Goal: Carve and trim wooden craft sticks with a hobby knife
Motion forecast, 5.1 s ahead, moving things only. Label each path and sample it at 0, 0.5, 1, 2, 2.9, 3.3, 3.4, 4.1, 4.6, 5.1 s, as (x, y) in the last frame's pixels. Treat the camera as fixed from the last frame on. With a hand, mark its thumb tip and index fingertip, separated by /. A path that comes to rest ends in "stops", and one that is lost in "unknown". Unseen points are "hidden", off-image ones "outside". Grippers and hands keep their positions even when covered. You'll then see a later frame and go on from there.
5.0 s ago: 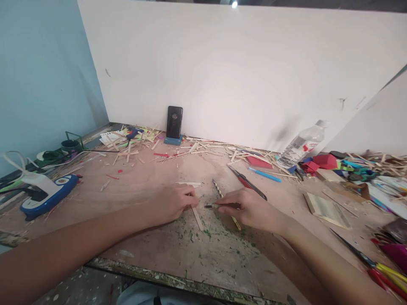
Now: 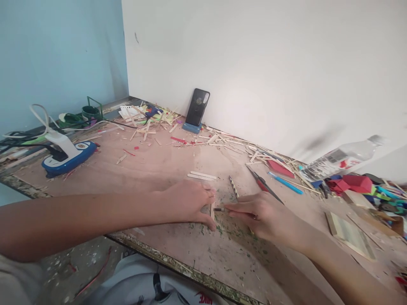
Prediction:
hobby knife: (229, 211) (229, 211) (229, 212) (243, 185) (248, 188) (236, 203) (237, 201) (237, 200) (234, 206) (318, 207)
wooden craft stick: (200, 177) (200, 177) (200, 177) (200, 177) hidden hidden hidden (204, 181) (223, 197) (293, 177)
wooden craft stick: (203, 175) (203, 175) (203, 175) (203, 175) (203, 175) (203, 175) (203, 175) (210, 179) (216, 184) (208, 188)
left hand: (218, 232)/(208, 208) (216, 231)/(209, 208) (215, 232)/(212, 207) (216, 237)/(215, 203) (213, 230)/(222, 198) (215, 195)/(210, 192) (211, 188)/(208, 184) (202, 183)/(200, 176) (215, 188)/(217, 195) (212, 184)/(222, 184)
right hand: (226, 219)/(225, 213) (228, 220)/(226, 214) (226, 219)/(223, 213) (248, 186)/(248, 183) (235, 193)/(235, 189) (223, 204)/(225, 201) (224, 203)/(226, 200) (224, 202)/(226, 198) (224, 207)/(225, 200) (303, 181)/(300, 179)

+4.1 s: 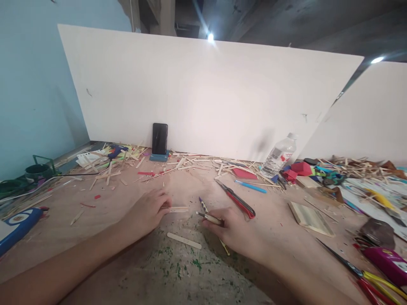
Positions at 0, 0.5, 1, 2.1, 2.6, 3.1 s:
hobby knife: (211, 219) (206, 228) (265, 205) (273, 191) (241, 203) (216, 212)
wooden craft stick: (176, 209) (192, 222) (240, 183) (260, 170) (235, 183) (215, 193)
wooden craft stick: (179, 207) (182, 211) (175, 218) (173, 214) (179, 214) (176, 212)
left hand: (175, 211)/(172, 205) (180, 217)/(184, 223) (176, 213)/(186, 210) (177, 210)/(183, 209) (177, 215)/(182, 221) (181, 233)/(179, 235)
right hand: (198, 225)/(201, 220) (197, 232)/(198, 223) (247, 186)/(247, 183) (246, 180)/(243, 188) unknown

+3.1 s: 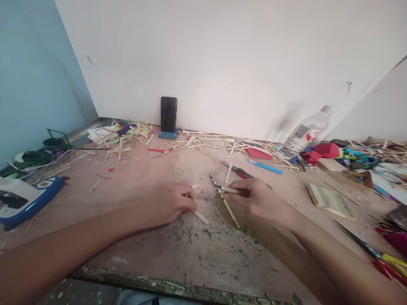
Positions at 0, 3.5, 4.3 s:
hobby knife: (229, 191) (217, 216) (216, 215)
wooden craft stick: (199, 215) (200, 223) (200, 222)
left hand: (193, 207)/(191, 209) (205, 242)/(200, 216) (206, 242)/(199, 217)
right hand: (222, 194)/(225, 191) (216, 216)/(213, 223) (215, 217)/(214, 224)

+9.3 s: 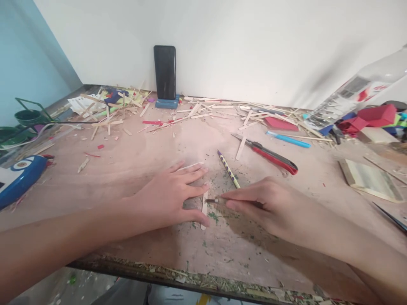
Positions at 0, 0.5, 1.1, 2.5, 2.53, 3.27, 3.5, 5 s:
hobby knife: hidden hidden (231, 197) (225, 189) (225, 188) (222, 189) (223, 189) hidden
wooden craft stick: (205, 208) (204, 208) (215, 202) (205, 188) (205, 188) (204, 188) (204, 188) (208, 185)
left hand: (211, 226)/(209, 187) (211, 227)/(209, 187) (199, 194)/(201, 201) (188, 185)/(198, 198) (188, 185)/(198, 198) (189, 184)/(199, 198) (189, 184)/(199, 198) (191, 191)/(198, 203)

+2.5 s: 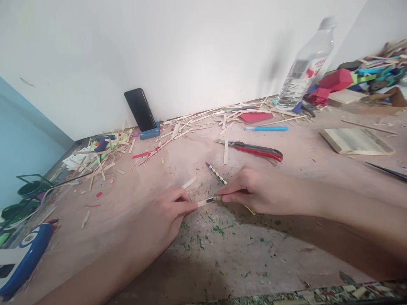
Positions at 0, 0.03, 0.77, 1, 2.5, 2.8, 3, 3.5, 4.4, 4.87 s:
hobby knife: (220, 197) (219, 197) (218, 198) (218, 198) hidden hidden (224, 200) (222, 202) (218, 206) (223, 202)
wooden craft stick: (203, 202) (203, 202) (202, 203) (202, 202) (204, 199) (203, 210) (205, 209) (204, 215) (206, 216) (210, 216)
left hand: (186, 205)/(200, 215) (186, 205)/(200, 215) (187, 204)/(201, 214) (186, 203)/(201, 214) (191, 210)/(201, 219) (208, 222)/(206, 217) (213, 229)/(206, 191) (216, 232)/(207, 194) (212, 229)/(205, 198) (192, 209)/(191, 222)

